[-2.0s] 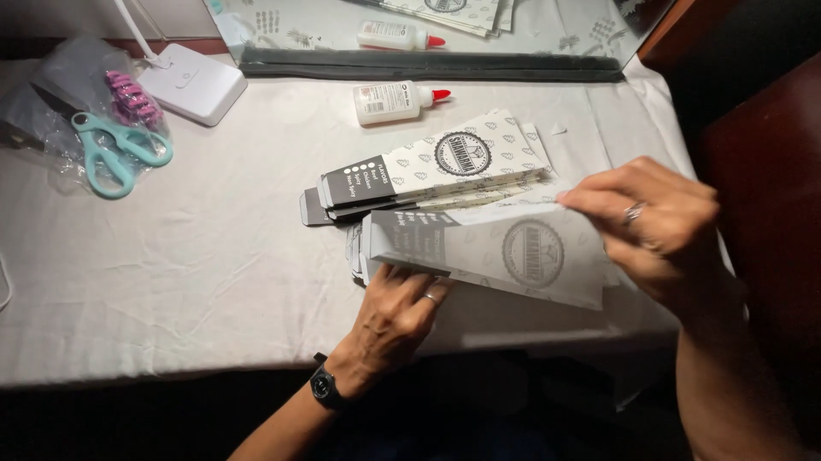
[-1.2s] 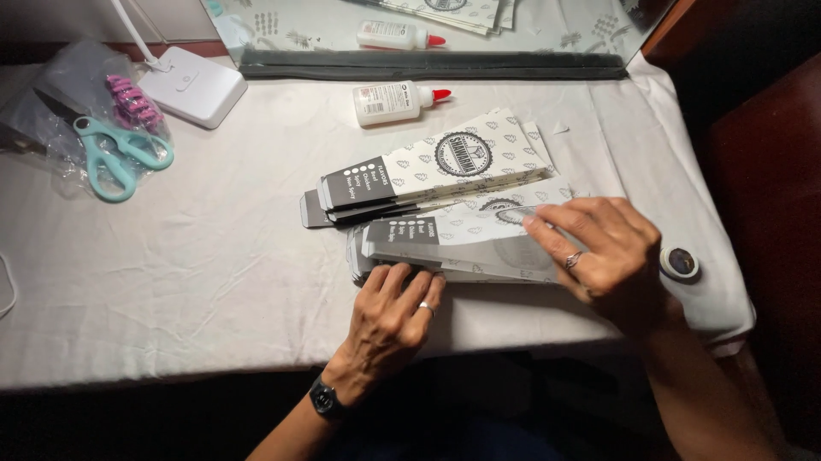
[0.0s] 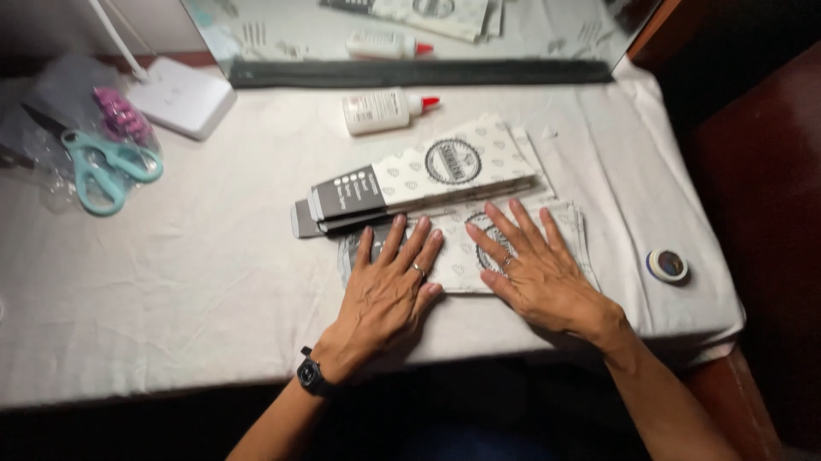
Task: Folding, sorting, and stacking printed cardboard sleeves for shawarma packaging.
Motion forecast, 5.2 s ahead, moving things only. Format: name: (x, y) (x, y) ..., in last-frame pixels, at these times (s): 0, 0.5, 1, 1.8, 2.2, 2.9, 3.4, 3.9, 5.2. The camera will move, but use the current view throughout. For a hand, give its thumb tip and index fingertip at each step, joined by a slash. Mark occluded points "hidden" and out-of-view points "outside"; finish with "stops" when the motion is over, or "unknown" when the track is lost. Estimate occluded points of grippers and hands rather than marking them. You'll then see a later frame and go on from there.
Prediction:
printed shawarma sleeve: (462, 254) (457, 257) (457, 251) (448, 237) (458, 238) (478, 241) stops
thick stack of shawarma sleeves: (462, 260) (458, 257) (458, 256) (451, 246) (458, 247) (487, 243) stops
bundle of nested shawarma sleeves: (423, 172) (423, 172) (423, 172) (423, 172) (423, 172) (418, 157) (420, 158) (453, 197) (400, 321)
left hand: (439, 279)/(440, 227) (419, 301)/(424, 213) (412, 298)/(422, 219) (428, 310)/(430, 213) (458, 275)/(455, 219) (423, 199)/(405, 145) (410, 178)/(412, 122) (418, 239)/(433, 143) (364, 375)/(365, 272)
right hand: (481, 270)/(468, 220) (523, 299)/(480, 205) (530, 299)/(479, 211) (527, 303)/(478, 209) (478, 271)/(468, 213) (558, 266)/(576, 186) (571, 225)/(566, 181) (551, 188)/(564, 162) (512, 299)/(514, 268)

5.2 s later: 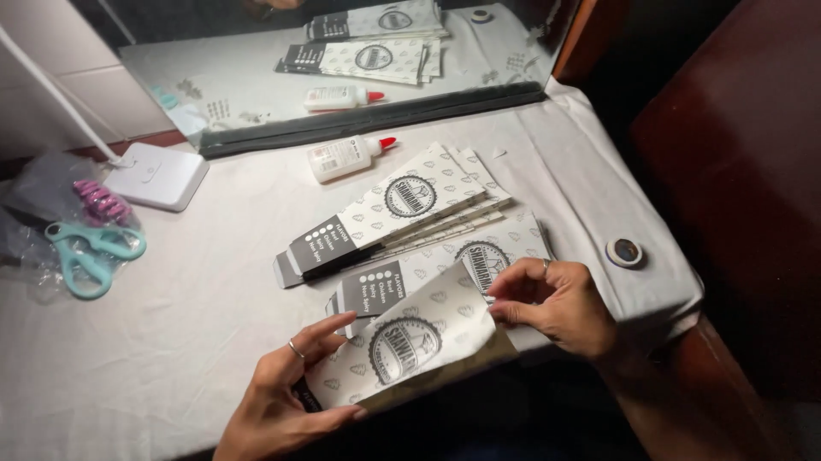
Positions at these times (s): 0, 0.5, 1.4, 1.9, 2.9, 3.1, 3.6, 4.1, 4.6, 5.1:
bundle of nested shawarma sleeves: (391, 356) (412, 353) (394, 371) (324, 388) (226, 412) (361, 389) (396, 373) (187, 438) (239, 366) (239, 366)
printed shawarma sleeve: hidden hidden (488, 307) (460, 278) hidden hidden hidden hidden hidden hidden
printed shawarma sleeve: hidden hidden hidden hidden (471, 278) (449, 272) (449, 272) hidden hidden hidden
printed shawarma sleeve: hidden hidden hidden hidden hidden hidden (475, 310) (471, 273) (442, 276) (443, 282)
left hand: (363, 413)/(351, 316) (390, 420)/(374, 320) (363, 430)/(347, 345) unknown
right hand: (490, 318)/(487, 289) (503, 309)/(495, 284) (520, 298)/(508, 277) (564, 236)/(557, 226) (575, 242)/(565, 230) (489, 332)/(481, 293) (511, 306)/(506, 292) (578, 240)/(573, 222) (464, 303)/(442, 250) (464, 309)/(442, 258)

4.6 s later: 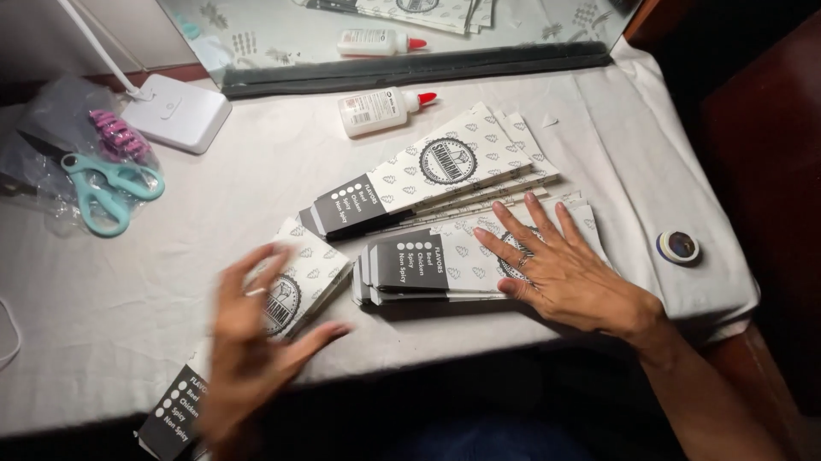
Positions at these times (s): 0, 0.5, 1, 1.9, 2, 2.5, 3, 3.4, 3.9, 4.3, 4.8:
thick stack of shawarma sleeves: (475, 266) (475, 266) (485, 261) (545, 208) (523, 197) (537, 171) (566, 154) (618, 131) stops
bundle of nested shawarma sleeves: (263, 327) (263, 327) (263, 327) (263, 327) (263, 327) (263, 327) (263, 327) (253, 328) (298, 338) (436, 311) (457, 269)
left hand: (350, 332)/(295, 248) (453, 294)/(444, 237) (449, 294)/(436, 230) (502, 250)/(445, 156) (486, 247)/(442, 166) (487, 232)/(464, 196) (495, 280)/(439, 196) (263, 384)/(204, 300) (291, 390)/(246, 334) (406, 350)/(419, 323) (440, 313)/(438, 255)
right hand: (497, 287)/(477, 228) (493, 292)/(475, 236) (514, 257)/(488, 217) (488, 248)/(514, 219) (476, 260)/(519, 197) (508, 235)/(558, 253) (605, 172)/(594, 149) (631, 139)/(630, 102) (560, 220)/(552, 192) (523, 281)/(526, 245) (558, 262)/(554, 225)

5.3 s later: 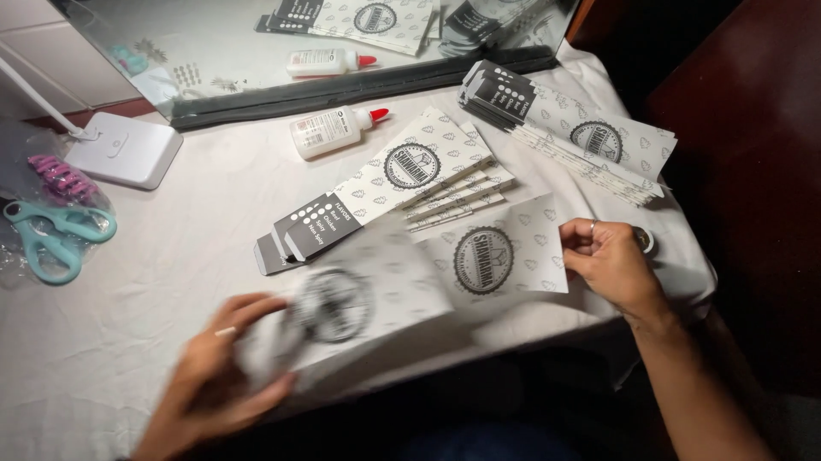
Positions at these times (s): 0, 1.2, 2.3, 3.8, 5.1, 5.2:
bundle of nested shawarma sleeves: (327, 318) (400, 325) (151, 382) (260, 342) hidden hidden
printed shawarma sleeve: (462, 262) (436, 246) hidden hidden hidden hidden
printed shawarma sleeve: hidden hidden (465, 262) (478, 281) hidden hidden
left hand: (289, 377)/(280, 306) (366, 387)/(367, 317) (133, 460)/(96, 405) (213, 418)/(191, 348) (448, 314)/(437, 232) (434, 317)/(432, 232)
right hand: (549, 257)/(544, 242) (497, 279)/(484, 260) (558, 234)/(558, 218) (561, 239)/(570, 230) (488, 313)/(466, 246) (497, 319)/(470, 249)

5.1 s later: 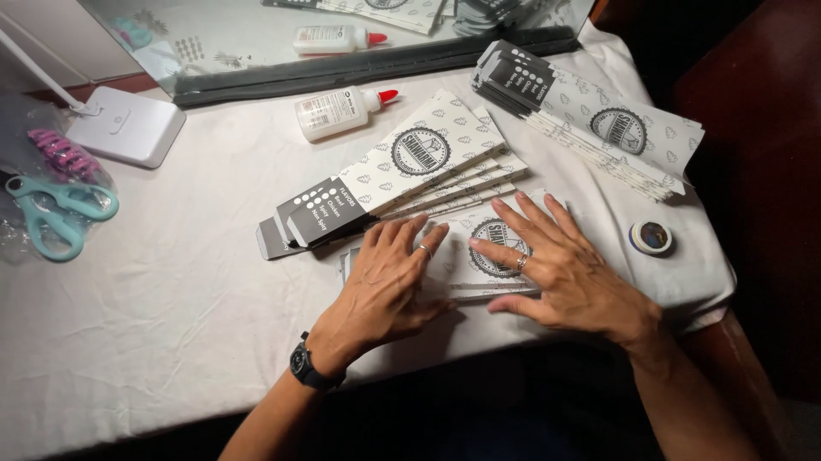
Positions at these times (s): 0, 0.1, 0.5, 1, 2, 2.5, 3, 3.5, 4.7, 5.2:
bundle of nested shawarma sleeves: (394, 168) (394, 168) (394, 168) (394, 168) (394, 168) (394, 168) (394, 168) (394, 168) (389, 170) (416, 245)
left hand: (452, 309)/(444, 225) (438, 311)/(440, 225) (418, 305)/(436, 222) (436, 278)/(431, 229) (441, 293)/(436, 240) (443, 294)/(451, 248) (445, 294)/(457, 251) (438, 296)/(437, 247) (371, 206)/(352, 137) (345, 291)/(343, 197)
right hand: (494, 311)/(474, 241) (503, 317)/(479, 243) (523, 300)/(481, 227) (473, 275)/(452, 225) (546, 284)/(530, 278) (556, 296)/(553, 261) (591, 282)/(593, 251) (451, 276)/(450, 216) (536, 264)/(545, 197) (502, 218)/(518, 189)

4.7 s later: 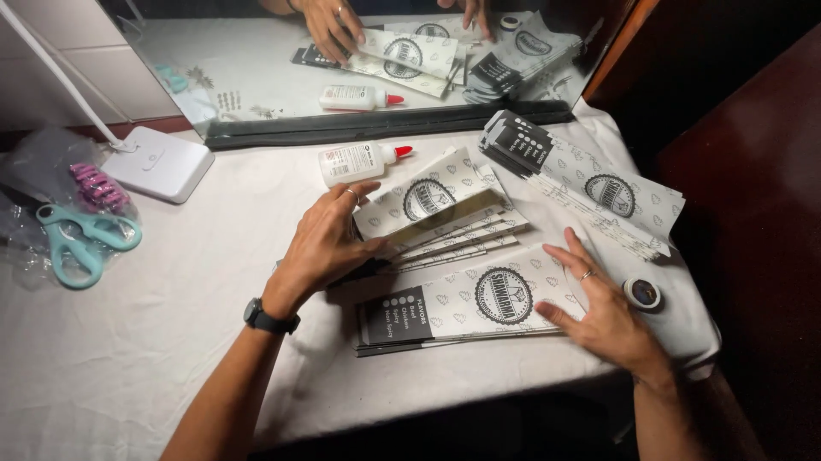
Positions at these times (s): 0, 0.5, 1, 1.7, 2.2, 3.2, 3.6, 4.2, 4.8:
bundle of nested shawarma sleeves: (404, 215) (429, 285) (419, 330) (397, 348) (319, 368) (214, 394) (377, 395) (283, 399) (379, 398)
printed shawarma sleeve: hidden hidden hidden (508, 306) (469, 298) hidden hidden hidden hidden
printed shawarma sleeve: hidden hidden hidden hidden hidden (480, 311) (456, 314) (456, 314) hidden
printed shawarma sleeve: hidden hidden hidden hidden hidden hidden hidden (483, 323) (462, 300)
left hand: (386, 247)/(372, 183) (363, 325)/(368, 238) (362, 388)/(365, 296) (341, 401)/(345, 318) unknown
right hand: (536, 308)/(544, 246) (506, 264)/(521, 238) (516, 299)/(524, 281) (527, 298)/(534, 283) (572, 273)/(561, 273) (579, 277)/(572, 273) (480, 363)/(477, 326) (562, 304)/(556, 282) (473, 364)/(476, 341)

